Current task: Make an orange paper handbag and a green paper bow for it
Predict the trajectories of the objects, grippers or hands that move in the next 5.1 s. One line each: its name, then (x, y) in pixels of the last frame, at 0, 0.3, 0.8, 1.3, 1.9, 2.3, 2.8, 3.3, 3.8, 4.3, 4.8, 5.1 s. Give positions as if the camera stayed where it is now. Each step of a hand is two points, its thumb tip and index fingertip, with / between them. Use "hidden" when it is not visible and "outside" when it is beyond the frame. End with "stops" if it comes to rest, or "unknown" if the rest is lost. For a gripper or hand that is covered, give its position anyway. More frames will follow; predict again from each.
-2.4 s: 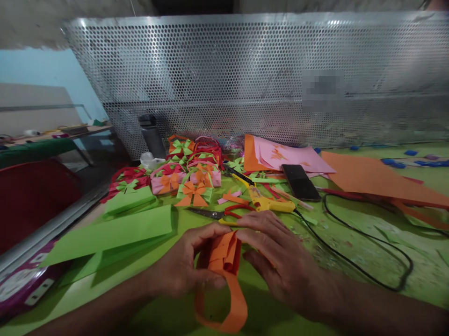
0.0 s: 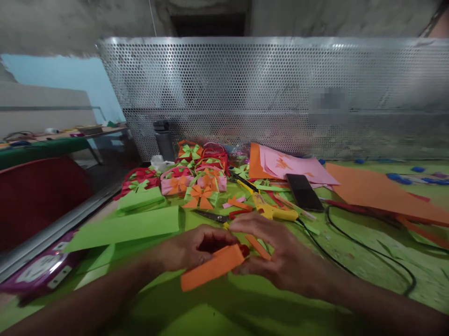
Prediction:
orange paper handbag: (223, 259) (216, 253) (222, 221) (228, 229) (226, 240) (228, 243) (230, 244) (230, 243) (229, 241) (226, 240) (223, 244) (224, 245)
left hand: (222, 269)/(240, 253) (223, 259)/(247, 246) (205, 218)/(205, 205) (229, 239)/(227, 214) (223, 247)/(230, 220) (223, 247)/(233, 223) (224, 249)/(235, 226) (229, 250)/(233, 224) (224, 246)/(233, 223) (220, 241)/(229, 223) (220, 240)/(229, 228) (220, 243)/(229, 228)
right hand: (238, 268)/(229, 234) (233, 261)/(231, 258) (235, 215)/(241, 217) (232, 237)/(238, 234) (232, 246)/(240, 238) (232, 247)/(240, 238) (238, 245)/(242, 237) (237, 251)/(236, 229) (240, 255)/(231, 227) (235, 255)/(233, 227) (231, 254)/(229, 269) (233, 258)/(232, 281)

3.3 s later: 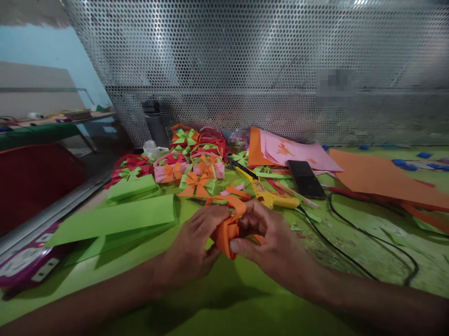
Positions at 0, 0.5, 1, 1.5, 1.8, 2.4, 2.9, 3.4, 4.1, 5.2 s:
orange paper handbag: (227, 234) (226, 233) (223, 231) (219, 237) (221, 237) (223, 236) (224, 236) (224, 237) (225, 232) (228, 223)
left hand: (226, 241)/(231, 214) (221, 236)/(230, 213) (216, 232)/(226, 213) (216, 231)/(226, 220) (216, 234)/(226, 219) (215, 233)/(223, 229) (216, 233)/(224, 226) (216, 236)/(224, 228) (214, 228)/(224, 224) (217, 230)/(226, 213)
right hand: (235, 243)/(233, 219) (238, 247)/(228, 218) (232, 248)/(230, 218) (228, 249)/(225, 263) (230, 252)/(229, 274) (234, 252)/(237, 269) (236, 249)/(236, 269) (232, 251)/(231, 272) (230, 243)/(234, 266) (225, 242)/(228, 229)

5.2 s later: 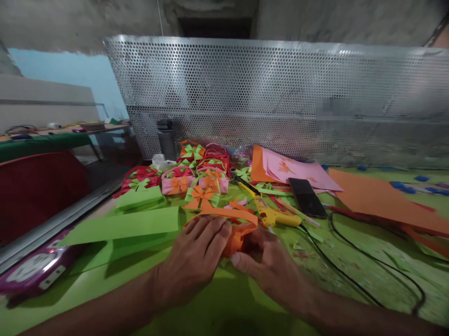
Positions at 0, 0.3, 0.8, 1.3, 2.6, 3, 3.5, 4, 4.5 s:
orange paper handbag: (234, 237) (241, 233) (233, 223) (231, 219) (232, 208) stops
left hand: (222, 244)/(231, 227) (225, 249)/(238, 229) (217, 237)/(220, 209) (212, 233)/(215, 207) (208, 215)/(207, 217) (209, 215)/(205, 214) (209, 217)/(206, 210) (209, 216)/(204, 214) (208, 215)/(207, 204)
right hand: (231, 256)/(233, 243) (233, 243)/(227, 234) (250, 216)/(245, 216) (258, 206)/(254, 208) (251, 213)/(256, 222) (251, 212)/(256, 220) (250, 214)/(255, 222) (250, 219)/(255, 227) (248, 224)/(255, 233)

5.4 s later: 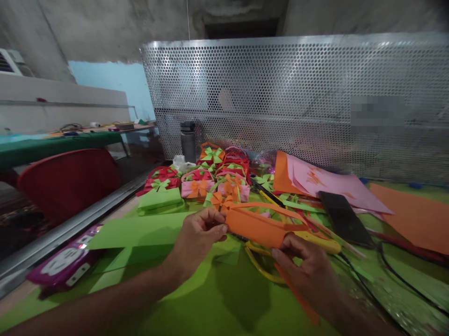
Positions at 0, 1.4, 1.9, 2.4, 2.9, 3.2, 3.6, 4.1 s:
orange paper handbag: (255, 227) (253, 223) (253, 220) (256, 223) (254, 227) (251, 226) (253, 230) (247, 242)
left hand: (231, 226)/(224, 226) (230, 223)/(225, 231) (229, 220)/(223, 228) (230, 223)/(225, 226) (229, 222)/(222, 228) (228, 220)/(221, 224) (240, 234)/(247, 233) (247, 242)/(262, 246)
right hand: (274, 248)/(285, 263) (283, 238)/(289, 253) (279, 236)/(285, 248) (283, 232)/(287, 246) (280, 238)/(286, 253) (279, 237)/(284, 251) (270, 247)/(273, 217) (268, 259)/(263, 216)

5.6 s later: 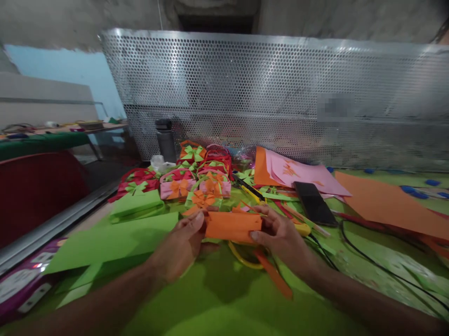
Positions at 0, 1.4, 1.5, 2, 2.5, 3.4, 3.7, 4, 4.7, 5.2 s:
orange paper handbag: (233, 227) (235, 231) (236, 229) (237, 228) (233, 229) (230, 240) (233, 244) (235, 242) (226, 225) (229, 230)
left hand: (208, 216)/(216, 211) (207, 219)/(207, 220) (204, 218)/(211, 217) (207, 225)/(213, 222) (201, 221)/(206, 221) (198, 220)/(205, 220) (198, 224)/(206, 225) (200, 221)/(207, 219) (212, 223)/(204, 214) (220, 230)/(217, 222)
right hand: (250, 234)/(251, 212) (253, 231)/(252, 211) (254, 229)/(252, 211) (255, 230)/(253, 211) (254, 230)/(252, 212) (268, 229)/(255, 230) (272, 229)/(262, 235) (273, 226)/(264, 233) (263, 219)/(258, 216) (260, 223)/(256, 206)

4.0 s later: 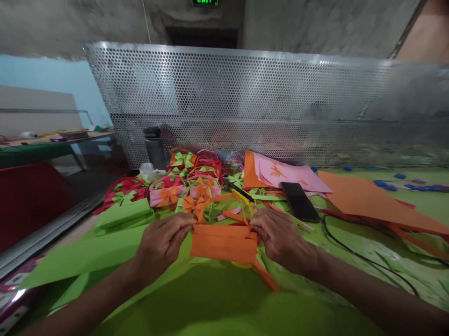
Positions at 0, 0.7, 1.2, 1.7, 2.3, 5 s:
orange paper handbag: (224, 244) (216, 228) (219, 233) (219, 233) (218, 235) (237, 218)
left hand: (190, 226)/(196, 223) (202, 228)/(195, 219) (209, 233)/(207, 226) (208, 235)/(205, 226) (199, 224)/(213, 227) (226, 207)/(224, 209)
right hand: (259, 225)/(252, 232) (249, 219)/(245, 217) (247, 224)/(243, 208) (243, 243)/(236, 215) (243, 246)/(236, 227) (241, 208)/(239, 206)

